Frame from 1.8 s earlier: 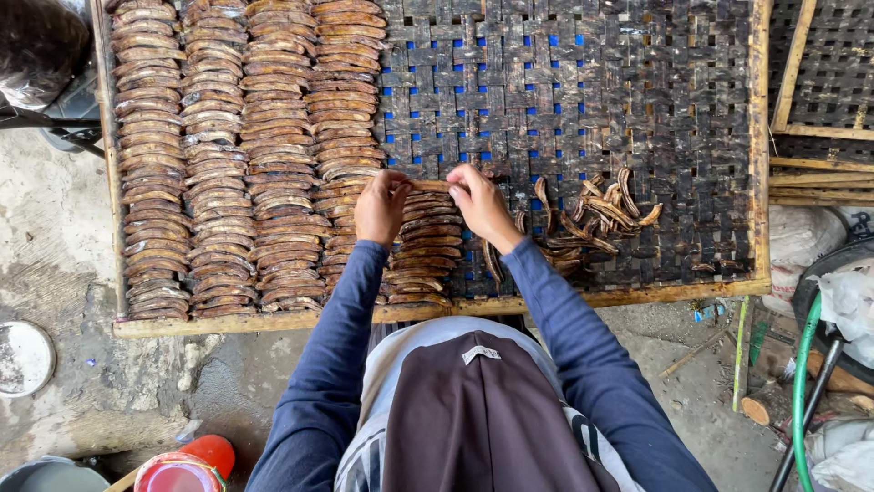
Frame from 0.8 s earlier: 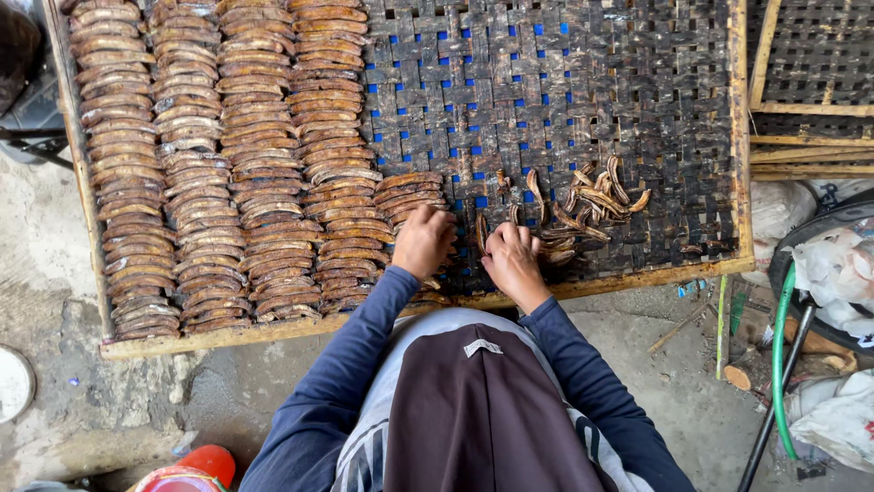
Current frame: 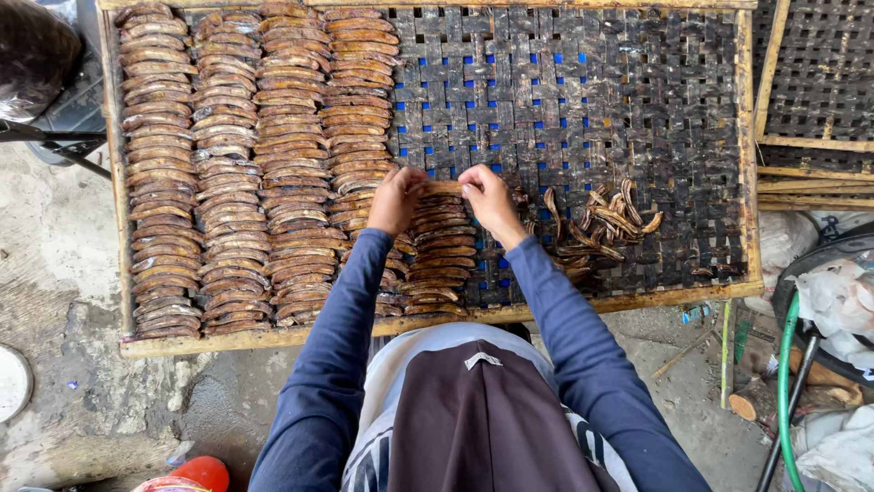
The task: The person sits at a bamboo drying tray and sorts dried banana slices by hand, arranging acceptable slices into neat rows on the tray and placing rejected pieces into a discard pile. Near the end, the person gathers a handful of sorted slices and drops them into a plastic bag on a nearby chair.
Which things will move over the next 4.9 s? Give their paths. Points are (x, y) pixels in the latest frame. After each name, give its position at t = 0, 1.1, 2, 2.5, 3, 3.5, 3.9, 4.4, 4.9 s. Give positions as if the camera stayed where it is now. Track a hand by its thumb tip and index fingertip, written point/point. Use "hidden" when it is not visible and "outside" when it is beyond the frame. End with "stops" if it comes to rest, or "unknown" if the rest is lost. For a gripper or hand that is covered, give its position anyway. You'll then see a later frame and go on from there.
pale dried banana slice: hidden hidden (544, 268) (458, 259) (512, 209) (626, 201) stops
curved golden banana slice: (552, 210) (552, 210) (552, 210) (552, 210) (552, 210) (552, 210) (535, 220) (469, 195) (435, 168)
left hand: (421, 186)/(423, 173) (481, 253)/(481, 246) (521, 266)/(518, 261) (472, 224)/(462, 200) (432, 225)/(437, 219) (460, 234)/(457, 228) (498, 226)/(498, 215) (476, 208)/(474, 201) (419, 164)/(416, 160)
right hand: (460, 182)/(459, 176) (548, 277)/(553, 256) (577, 275)/(581, 266) (487, 239)/(487, 221) (540, 211)/(545, 204) (565, 225)/(579, 214) (548, 213)/(547, 210) (481, 193)/(475, 185) (453, 158)/(457, 154)

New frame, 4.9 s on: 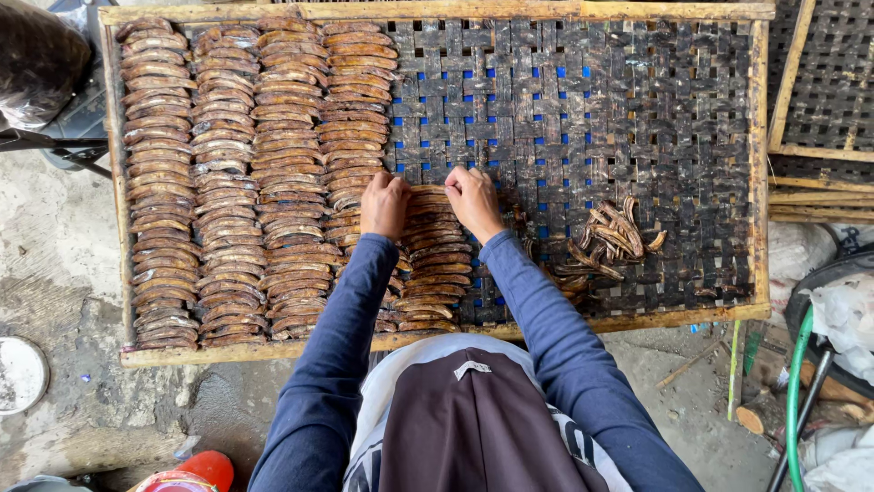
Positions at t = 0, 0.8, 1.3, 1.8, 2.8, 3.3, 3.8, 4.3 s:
reddish dried banana slice: hidden (548, 285) (541, 281) (464, 214) (426, 179) stops
brown dried banana slice: hidden hidden hidden hidden hidden (546, 280) (546, 280) (508, 236)
left hand: (408, 188)/(406, 185) (405, 193)/(400, 187) (446, 235)/(449, 237) (451, 233)/(454, 233) (402, 171)/(405, 164) (401, 185)/(403, 178) (479, 273)/(483, 265) (496, 265)/(502, 250)
right hand: (443, 184)/(447, 180) (560, 305)/(564, 288) (559, 291)/(565, 279) (472, 231)/(485, 202) (444, 177)/(447, 168) (556, 223)/(553, 213) (552, 294)/(563, 284) (506, 241)/(517, 219)

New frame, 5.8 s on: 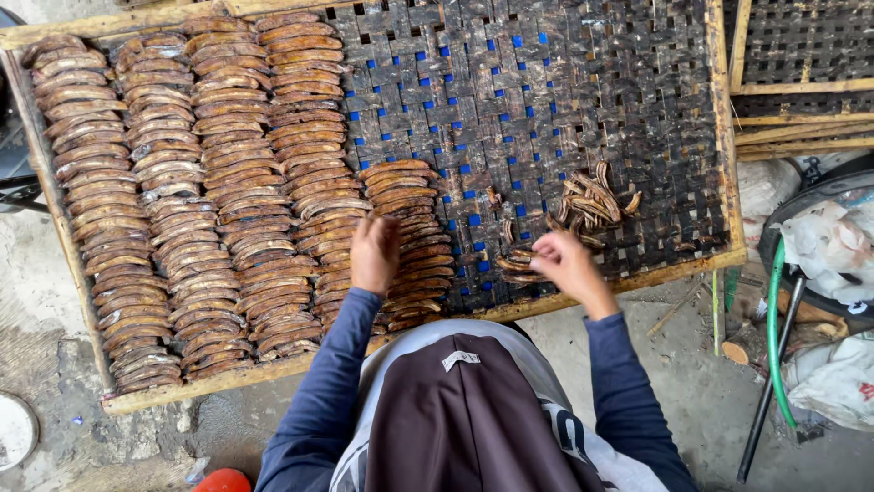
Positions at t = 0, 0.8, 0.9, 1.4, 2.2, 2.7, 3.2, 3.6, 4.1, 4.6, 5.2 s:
thin dried banana slice: (524, 254) (483, 235) (486, 227) (454, 198) (399, 154) (391, 160) stops
tan dried banana slice: hidden hidden hidden hidden hidden hidden hidden (537, 261) (527, 259) (492, 248) (453, 234)
left hand: (395, 228)/(395, 219) (492, 249)/(490, 221) (485, 245)/(481, 215) (441, 217)/(447, 201) (354, 161)/(355, 152) (416, 235)/(415, 225) (469, 265)/(474, 256) (474, 275)/(479, 267) (481, 282)/(486, 273) (477, 267)/(482, 256) (430, 239)/(431, 229)
right hand: (532, 261)/(535, 248) (492, 236)/(495, 228) (493, 229)/(493, 217) (460, 190)/(457, 183) (434, 150)/(435, 146) (542, 274)/(545, 254) (543, 280)/(552, 266) (551, 286)/(560, 260) (516, 289)/(526, 280) (496, 234)/(509, 225) (474, 234)/(477, 228)

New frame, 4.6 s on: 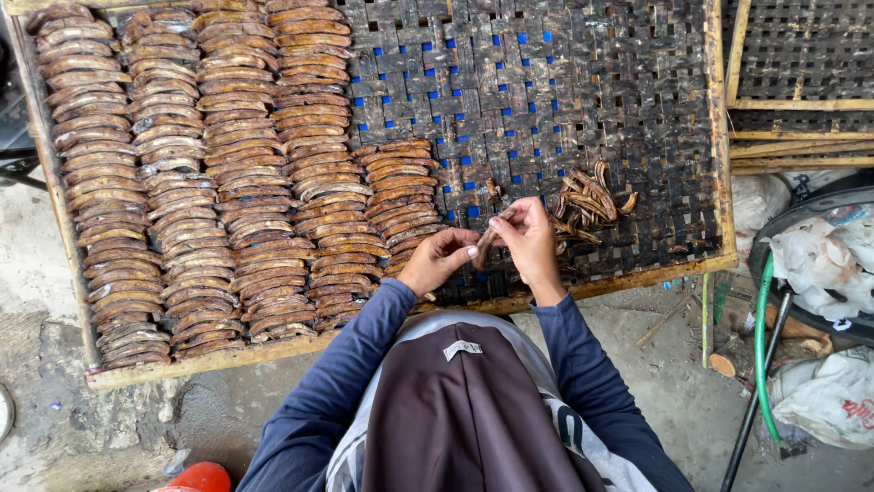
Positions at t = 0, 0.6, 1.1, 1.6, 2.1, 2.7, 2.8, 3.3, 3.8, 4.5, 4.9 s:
tan dried banana slice: (489, 235) (451, 220) (584, 180) (578, 183) (578, 183) (578, 183) (578, 183) (578, 183) (578, 183) hidden hidden
dark dried banana slice: hidden hidden hidden hidden hidden (527, 256) (525, 255) (503, 249) (493, 248) (472, 242) (475, 235)
left hand: (473, 252)/(479, 241) (428, 221)/(430, 210) (412, 221)/(410, 209) (440, 242)/(443, 232) (501, 269)/(505, 234) (513, 256)/(519, 243) (511, 253)/(514, 240) (489, 260)/(493, 253) (481, 254)/(488, 263) (478, 258)/(487, 253) (483, 256)/(486, 252)
right hand: (494, 219)/(506, 210) (472, 218)/(475, 211) (602, 203)/(608, 195) (518, 263)/(527, 247) (529, 247)/(531, 241) (530, 278)/(532, 271) (536, 274)/(540, 268) (596, 208)/(593, 206) (504, 265)/(499, 256) (583, 224)/(596, 197) (502, 267)/(503, 257)

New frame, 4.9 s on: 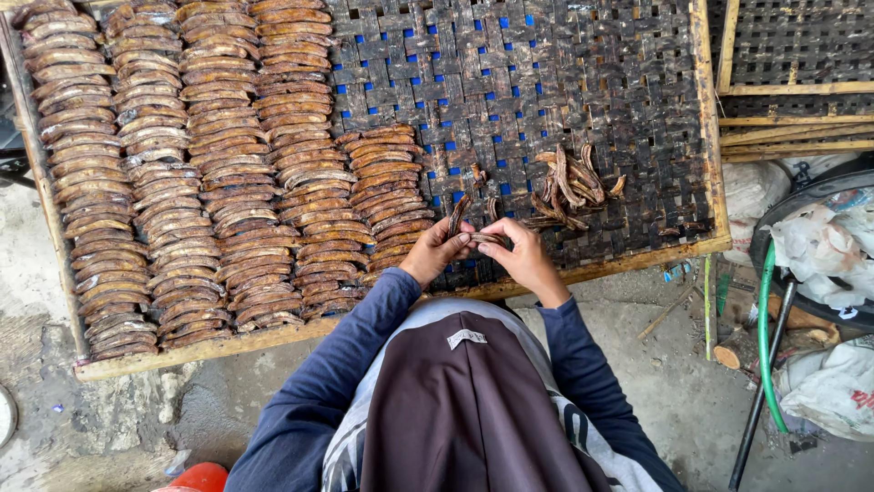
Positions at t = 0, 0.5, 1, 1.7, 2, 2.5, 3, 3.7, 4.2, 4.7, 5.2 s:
dark dried banana slice: (457, 215) (439, 208) (448, 209) (381, 160) (320, 109) (333, 109) (389, 148) (455, 260) (451, 285) hidden hidden
golden dried banana slice: (486, 239) (471, 237) (474, 237) (405, 166) (355, 115) (365, 109) (368, 125) stops
small banana scrap: (478, 174) (478, 174) (478, 174) (478, 174) (478, 174) (478, 174) (478, 174) (478, 174) (478, 174) (478, 174) (487, 214)
left hand: (466, 236)/(469, 232) (457, 231)/(457, 219) (459, 228)/(461, 221) (388, 174)/(397, 166) (330, 115)/(329, 108) (328, 117)/(322, 99) (397, 184)/(389, 154) (445, 269)/(441, 260) (444, 292)/(443, 284) (442, 287)/(444, 281) (435, 272)/(437, 265)
right hand: (482, 243)/(484, 233) (481, 250)/(489, 244) (485, 250)/(491, 241) (411, 152)/(410, 146) (373, 108)/(374, 104) (383, 94)/(376, 91) (401, 152)/(403, 147) (469, 258)/(468, 255) (465, 284)/(463, 279) (490, 231)/(486, 226) (488, 223)/(496, 215)

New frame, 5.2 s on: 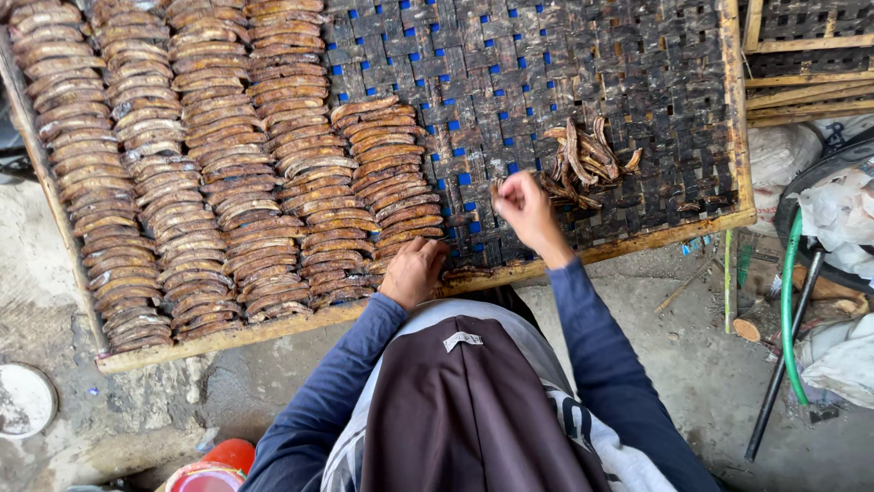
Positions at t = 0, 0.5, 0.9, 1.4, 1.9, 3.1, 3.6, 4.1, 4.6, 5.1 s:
small banana scrap: (496, 191) (440, 255) hidden hidden hidden hidden hidden hidden hidden hidden
short dried banana piece: (537, 212) (537, 212) (533, 218) (534, 216) (541, 205) (536, 195) (385, 100) (368, 81) (362, 88) (362, 88)
bunch of loose banana slices: (584, 159) (584, 159) (584, 159) (584, 159) (584, 159) (584, 159) (584, 159) (584, 159) (584, 159) (564, 168)
left hand: (442, 256)/(444, 249) (437, 269)/(436, 259) (436, 269)/(433, 262) (472, 216)/(482, 204) (495, 184)/(499, 174) (513, 192)/(523, 187) (357, 97)/(352, 91) (326, 73)/(326, 68) (408, 185)/(408, 179) (486, 228)/(489, 214)
right hand: (496, 202)/(504, 194) (453, 261)/(449, 257) (541, 229)/(534, 215) (530, 225)/(531, 215) (546, 228)/(542, 218) (571, 195)/(572, 187) (410, 81)/(412, 79) (404, 62)/(398, 60) (642, 126)/(657, 130) (530, 194)/(587, 146)

